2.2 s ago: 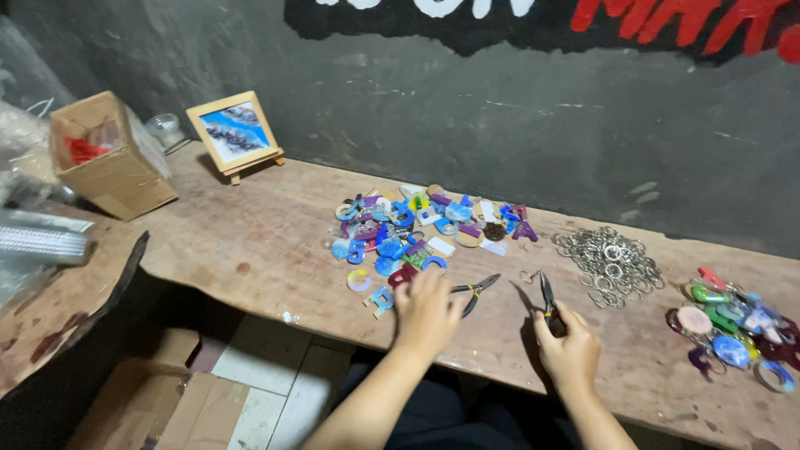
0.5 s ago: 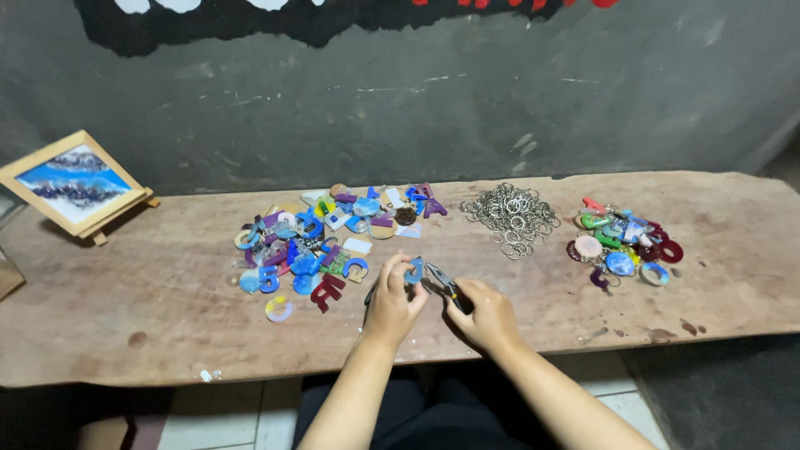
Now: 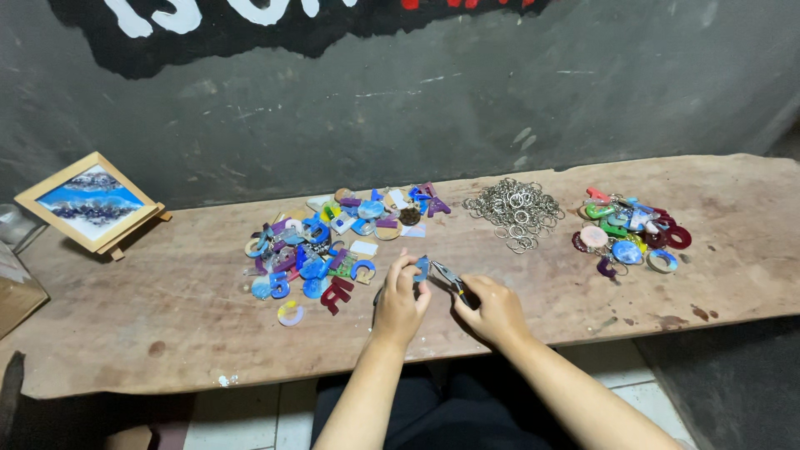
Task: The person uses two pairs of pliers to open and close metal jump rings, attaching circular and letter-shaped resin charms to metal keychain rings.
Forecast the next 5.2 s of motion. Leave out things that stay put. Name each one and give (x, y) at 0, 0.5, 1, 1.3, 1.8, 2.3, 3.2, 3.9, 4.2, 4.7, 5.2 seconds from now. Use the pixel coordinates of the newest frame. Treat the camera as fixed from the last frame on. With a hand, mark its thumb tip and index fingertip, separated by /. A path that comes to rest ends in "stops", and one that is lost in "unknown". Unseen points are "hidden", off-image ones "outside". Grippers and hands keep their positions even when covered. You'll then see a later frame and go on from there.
light blue letter R charm: (421, 267) (431, 265) (435, 280) (435, 281) (429, 277) (434, 279) (437, 280) (436, 283) (437, 283) (430, 277) (425, 279)
metal keychain ring: (434, 278) (435, 277) (430, 287) (430, 290) (423, 285) (423, 285) (424, 289) (423, 291) (423, 291) (420, 286) (420, 286)

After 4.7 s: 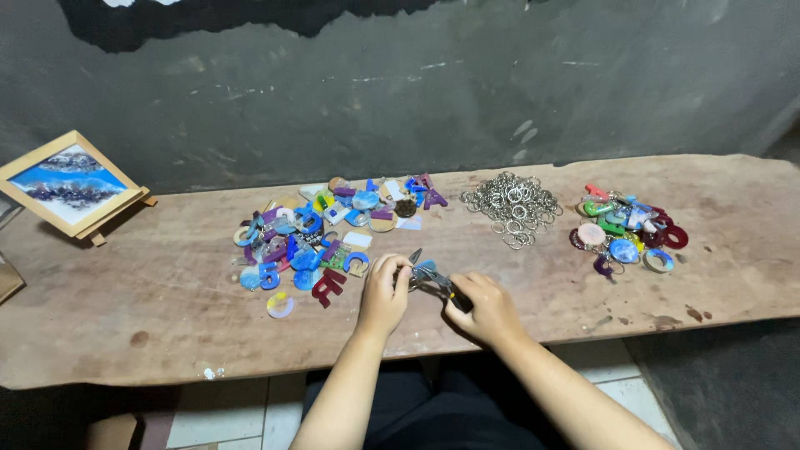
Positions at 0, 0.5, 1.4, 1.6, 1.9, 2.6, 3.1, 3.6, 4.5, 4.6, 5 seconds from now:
black pliers with yellow bands: (448, 288) (449, 290) (447, 290) (462, 276) (452, 267) (556, 213) (650, 202) (532, 201) (503, 187) (480, 214) (469, 243)
light blue letter R charm: (426, 271) (420, 273) (423, 280) (419, 273) (427, 282) (541, 235) (623, 216) (613, 225) stops
metal keychain ring: hidden hidden hidden hidden hidden hidden hidden hidden (489, 216) (462, 231) (450, 263)
left hand: (407, 267)/(410, 267) (411, 269)/(411, 270) (411, 276)/(412, 278) (406, 269)/(409, 272) (413, 269)/(415, 271) (417, 294)/(420, 293) (420, 297)/(422, 295) (421, 298)/(424, 297) (425, 286)/(427, 283) (432, 274)/(442, 268) (437, 282)/(442, 268)
right hand: (445, 301)/(447, 281) (445, 303)/(447, 282) (450, 302)/(444, 289) (450, 293)/(457, 282) (437, 287)/(446, 282) (547, 233)/(553, 219) (628, 216)/(639, 218) (524, 213)/(533, 195) (491, 202)/(496, 207) (468, 229)/(471, 230) (455, 259)/(461, 259)

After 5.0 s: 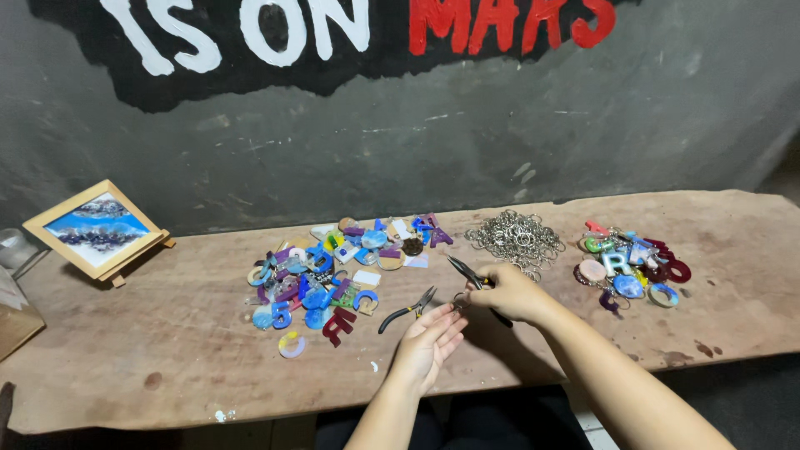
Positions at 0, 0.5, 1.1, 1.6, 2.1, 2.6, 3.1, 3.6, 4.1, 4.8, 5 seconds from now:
black pliers with yellow bands: (478, 281) (488, 302) (509, 325) (501, 345) (514, 361) (500, 401) (501, 404) (502, 406) (506, 361) (473, 296) (472, 296)
metal keychain ring: (460, 301) (463, 321) (480, 343) (472, 362) (464, 373) (458, 387) (459, 385) (461, 383) (467, 340) (451, 292) (449, 288)
left hand: (448, 320)/(451, 306) (451, 328)/(451, 318) (461, 342)/(458, 335) (467, 353)/(452, 339) (456, 355)/(430, 339) (453, 366)/(412, 344) (454, 372)/(413, 356) (456, 375)/(415, 368) (429, 338)/(419, 328) (410, 334)/(395, 323) (407, 317)/(396, 337)
right hand: (464, 297)/(470, 298) (472, 317)/(473, 320) (489, 341)/(490, 344) (478, 361)/(486, 366) (495, 378)/(491, 358) (506, 434)/(481, 396) (504, 434)/(480, 401) (509, 437)/(481, 398) (512, 394)/(500, 363) (476, 321)/(470, 295) (476, 321)/(471, 295)

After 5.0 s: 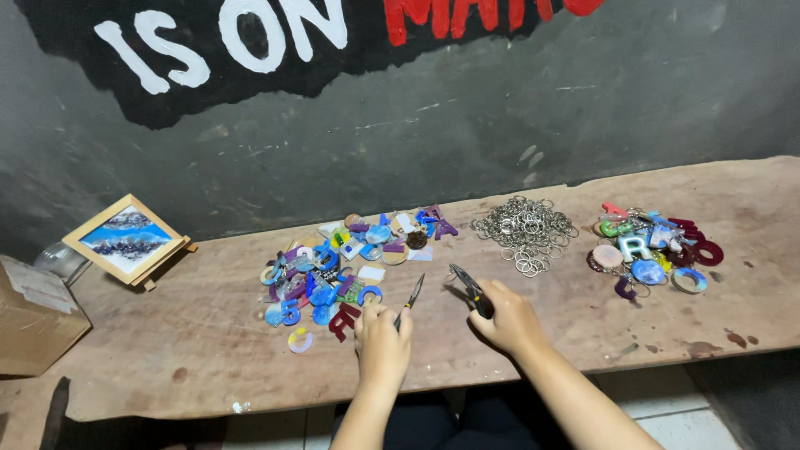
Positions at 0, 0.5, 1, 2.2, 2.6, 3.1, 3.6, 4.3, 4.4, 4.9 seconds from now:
black pliers with yellow bands: (472, 289) (471, 290) (470, 292) (467, 299) (480, 288) (484, 286) (485, 286) (481, 308) (481, 309) (482, 317)
black pliers with yellow bands: (409, 304) (396, 294) (405, 300) (416, 309) (413, 283) (437, 284) (444, 284) (426, 295) (421, 294) (441, 296)
metal keychain ring: (449, 281) (450, 282) (441, 288) (443, 294) (451, 289) (452, 288) (451, 288) (457, 312) (458, 314) (464, 320)
left hand: (407, 312)/(398, 331) (387, 319)/(390, 303) (399, 321)/(401, 337) (415, 339)/(406, 341) (428, 306)/(419, 311) (441, 305)/(435, 304) (448, 305)/(441, 303) (454, 300)/(455, 303) (453, 302)/(451, 303) (468, 316)/(465, 315)
right hand: (477, 313)/(471, 287) (476, 316)/(469, 287) (476, 315)/(469, 287) (473, 321)/(468, 295) (478, 312)/(479, 287) (481, 310)/(483, 284) (483, 310)/(484, 285) (471, 319)/(478, 305) (473, 319)/(478, 307) (471, 324)/(473, 312)

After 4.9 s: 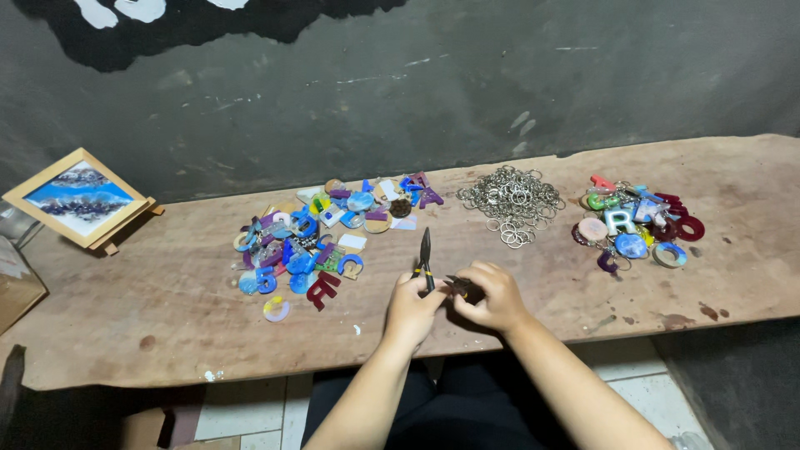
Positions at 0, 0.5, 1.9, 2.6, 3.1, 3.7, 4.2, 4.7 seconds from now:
black pliers with yellow bands: (465, 288) (465, 288) (484, 317) (480, 312) (482, 329) (486, 322) (485, 306) (487, 309)
black pliers with yellow bands: (424, 265) (422, 268) (416, 312) (394, 297) (396, 301) (401, 306) (397, 307) (395, 310)
metal keychain ring: (446, 290) (446, 289) (473, 355) (444, 343) (448, 333) (455, 330) (463, 337) (462, 332)
left hand: (451, 286)/(448, 285) (448, 285)/(446, 285) (461, 338)/(468, 324) (439, 327)/(437, 332) (443, 325)/(428, 331) (445, 326)/(439, 330) (448, 327)/(454, 318) (452, 334)/(451, 326)
right hand: (454, 294)/(455, 282) (454, 293)/(459, 284) (473, 342)/(441, 333) (466, 331)/(462, 334) (457, 340)/(456, 327) (464, 329)/(465, 325) (469, 327)/(476, 332) (466, 328)/(473, 345)

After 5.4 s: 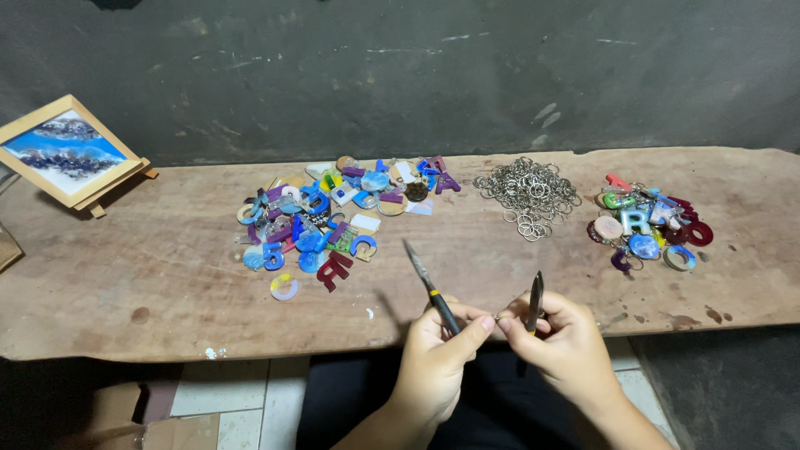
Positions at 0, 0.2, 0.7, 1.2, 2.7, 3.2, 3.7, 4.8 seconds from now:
black pliers with yellow bands: (532, 315) (536, 316) (545, 306) (529, 309) (495, 342) (502, 345) (505, 347) (506, 313)
black pliers with yellow bands: (432, 291) (428, 293) (434, 301) (433, 296) (403, 302) (400, 311) (409, 306) (451, 314)
metal keychain ring: (499, 319) (497, 323) (507, 322) (501, 325) (466, 316) (471, 318) (473, 313) (475, 278)
left hand: (488, 319)/(485, 321) (488, 320)/(486, 319) (500, 328)/(498, 319) (490, 319)/(490, 313) (461, 310)/(463, 309) (463, 314)/(464, 306) (469, 311)/(468, 306) (468, 351)/(468, 362)
right hand: (504, 322)/(507, 324) (503, 326)/(501, 326) (514, 317)/(519, 329) (513, 325)/(514, 326) (492, 375)/(479, 331) (496, 377)/(482, 328) (500, 374)/(487, 329) (504, 344)/(502, 306)

